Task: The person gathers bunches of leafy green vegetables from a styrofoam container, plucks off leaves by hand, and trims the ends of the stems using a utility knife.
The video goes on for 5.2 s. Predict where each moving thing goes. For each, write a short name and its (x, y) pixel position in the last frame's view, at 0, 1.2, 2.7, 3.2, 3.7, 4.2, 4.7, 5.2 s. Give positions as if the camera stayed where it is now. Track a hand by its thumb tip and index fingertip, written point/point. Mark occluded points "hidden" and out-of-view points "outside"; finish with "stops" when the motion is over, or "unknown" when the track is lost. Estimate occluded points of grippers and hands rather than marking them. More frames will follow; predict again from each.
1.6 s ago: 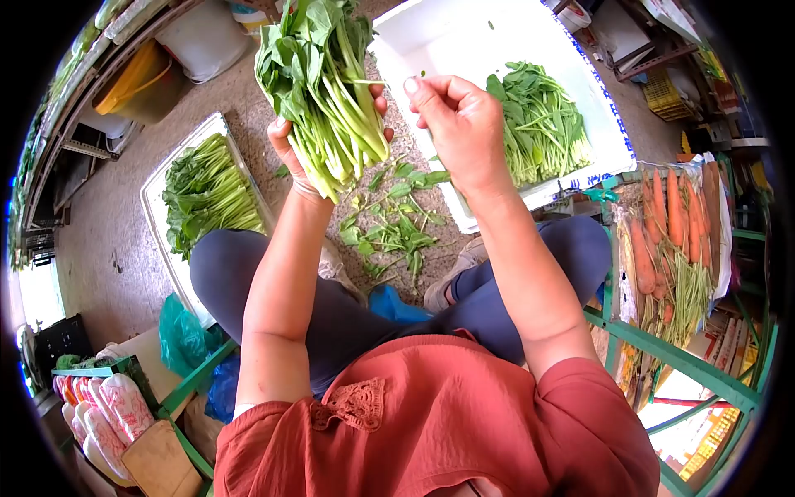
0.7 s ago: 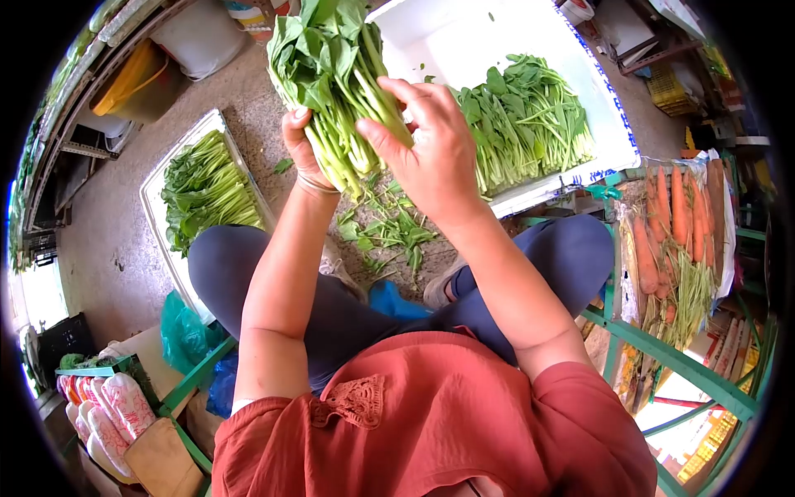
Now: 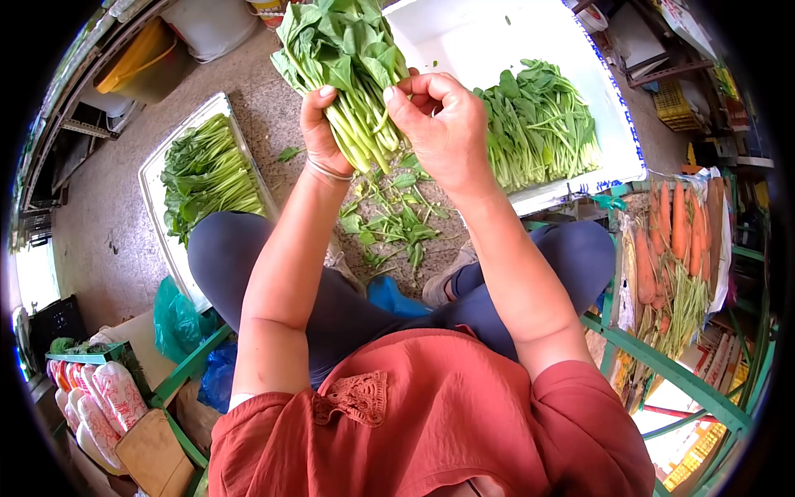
bunch of leafy greens: (348, 81) (337, 84) (422, 97) (414, 111) (401, 114) (389, 102) (379, 102) (367, 101)
left hand: (328, 87)/(375, 53) (317, 87)/(369, 57) (391, 83)/(425, 104) (403, 114)/(426, 133) (384, 110)/(444, 104) (370, 99)/(419, 83) (357, 96)/(414, 80) (346, 94)/(396, 79)
right hand: (387, 98)/(397, 99) (403, 126)/(404, 124) (434, 131)/(413, 129) (455, 152)/(401, 147) (448, 119)/(406, 131) (462, 113)/(469, 112) (417, 140)/(424, 137) (430, 149)/(439, 146)

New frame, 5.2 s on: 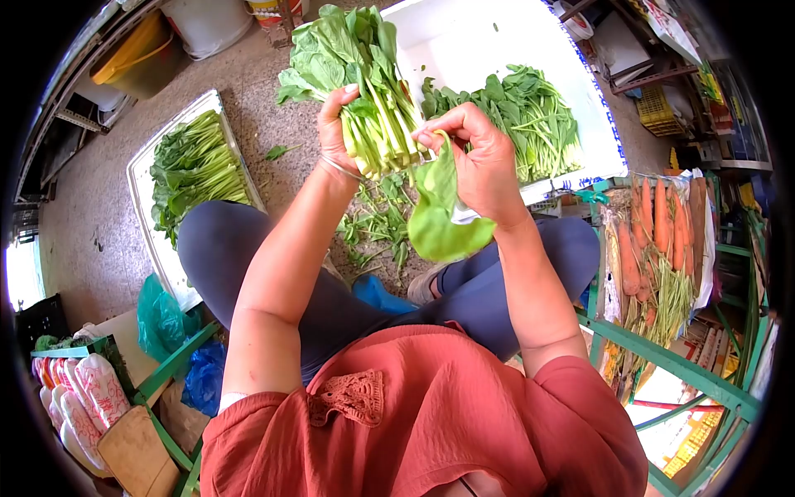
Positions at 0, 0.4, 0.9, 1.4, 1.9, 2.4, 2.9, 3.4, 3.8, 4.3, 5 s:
bunch of leafy greens: (363, 93) (357, 93) (364, 91) (342, 89) (346, 85) (357, 80) (404, 65) (379, 115) (365, 151) (352, 173) (308, 233)
large green leaf: (441, 211) (543, 209) hidden hidden hidden hidden hidden hidden hidden hidden hidden
left hand: (344, 85)/(391, 74) (336, 84)/(393, 76) (333, 84)/(397, 74) (327, 79)/(389, 58) (310, 81)/(374, 53) (338, 81)/(389, 63) (410, 100)/(430, 86) (385, 154)/(387, 124) (373, 186)/(384, 166) (375, 197)/(355, 182) (389, 297)/(436, 200)
right hand: (423, 136)/(431, 134) (440, 154)/(452, 150) (421, 139)/(433, 122) (413, 124)/(418, 112) (497, 143)/(481, 101) (487, 88)/(432, 95) (426, 167)/(420, 125) (412, 240)/(389, 214) (414, 248)/(384, 242) (424, 242)/(395, 240) (401, 281)/(382, 263)

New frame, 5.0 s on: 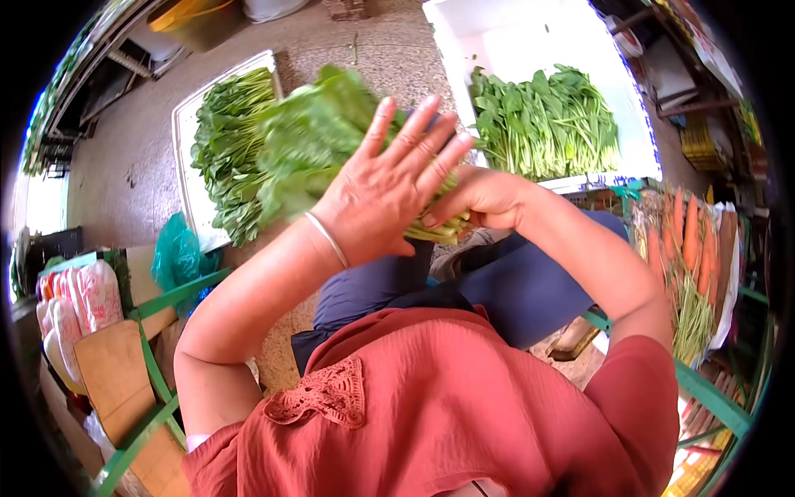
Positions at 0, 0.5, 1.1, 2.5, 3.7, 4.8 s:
bunch of leafy greens: (342, 155) (365, 168) (367, 166) (362, 167) (377, 164) (380, 161)
teal-handled utility knife: (627, 191) (627, 191) (627, 191) hidden (451, 194) (450, 175)
left hand: (410, 237)/(469, 134) (400, 198)/(413, 142) (381, 191)/(397, 134) (384, 188)/(392, 130) (398, 180)/(394, 127) (396, 181)/(396, 129)
right hand: (425, 219)/(409, 204) (460, 118)/(433, 170) (440, 188)/(432, 177) (612, 188)/(610, 186) (447, 197)/(442, 168) (444, 172)/(434, 157)

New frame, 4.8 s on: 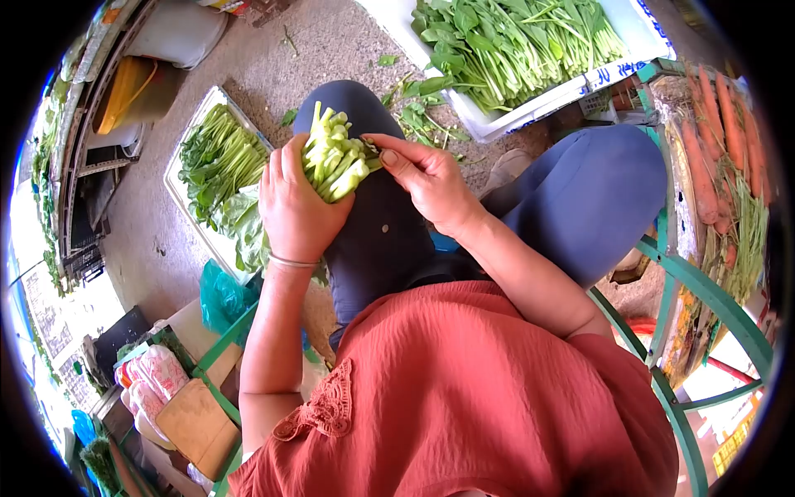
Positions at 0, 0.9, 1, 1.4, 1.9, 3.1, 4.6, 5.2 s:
bunch of leafy greens: (311, 174) (295, 179) (295, 178) (283, 180) (290, 166) (297, 171) stops
teal-handled utility knife: (383, 157) (354, 147) (340, 141) (303, 123) (328, 100) (338, 106) (326, 119) (317, 119)
left hand: (341, 181)/(308, 135) (324, 186)/(295, 136) (320, 186)/(292, 137) (298, 195)/(285, 136) (303, 183)/(302, 126) (308, 183)/(291, 124) (318, 186)/(294, 128) (306, 179)/(304, 123)
right hand: (380, 154)/(367, 138) (364, 163)/(353, 124) (349, 153)/(344, 112) (314, 140)/(297, 108) (340, 112)/(324, 99) (339, 118)/(327, 94) (334, 141)/(313, 102) (330, 139)/(301, 114)

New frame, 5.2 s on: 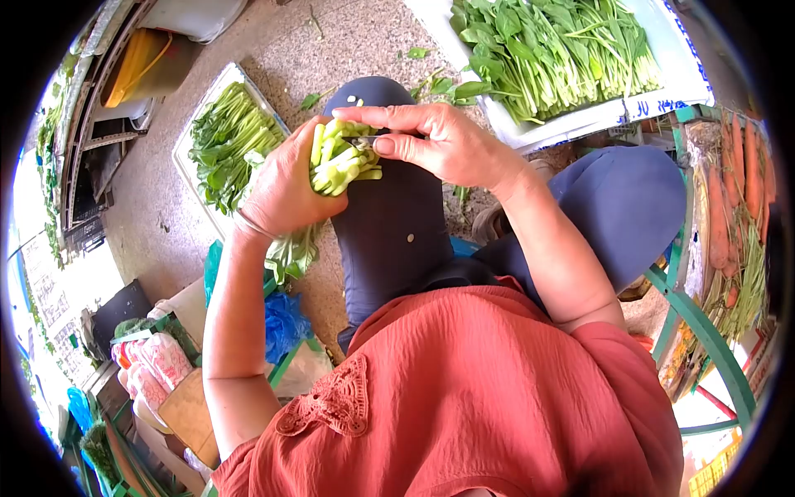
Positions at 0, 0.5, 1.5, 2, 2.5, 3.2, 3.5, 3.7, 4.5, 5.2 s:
bunch of leafy greens: (325, 174) (325, 173) (328, 175) (334, 175) (325, 180) (321, 176) (322, 176) (323, 177) (316, 190) (266, 240)
teal-handled utility knife: (374, 138) (358, 119) (392, 163) (412, 119) (447, 107) (373, 143) (370, 142) (375, 138) (459, 103) (539, 80)
left hand: (336, 182)/(337, 121) (346, 183)/(332, 124) (365, 176)/(337, 128) (367, 174)/(339, 129) (356, 183)/(324, 133) (346, 185)/(331, 134) (347, 184)/(330, 133) (347, 183)/(331, 131) (363, 190)/(322, 140) (296, 204)/(299, 157)
right hand: (373, 149)/(341, 117) (354, 127)/(335, 110) (385, 172)/(363, 138) (408, 141)/(402, 105) (450, 120)/(441, 91) (381, 154)/(358, 119) (382, 150)/(359, 122) (380, 147)/(362, 118) (506, 34)/(560, 20) (230, 202)/(219, 154)

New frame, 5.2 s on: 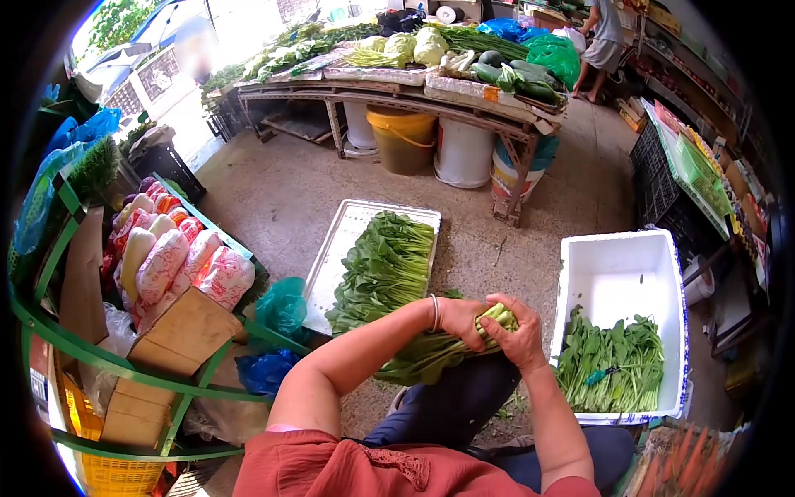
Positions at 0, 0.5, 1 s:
bunch of leafy greens: (447, 348) (447, 343) (448, 329)
left hand: (479, 351)/(493, 333) (484, 347)/(493, 312) (492, 374)/(489, 303)
right hand: (482, 321)/(492, 298) (496, 314)/(501, 310) (497, 304)/(505, 305)

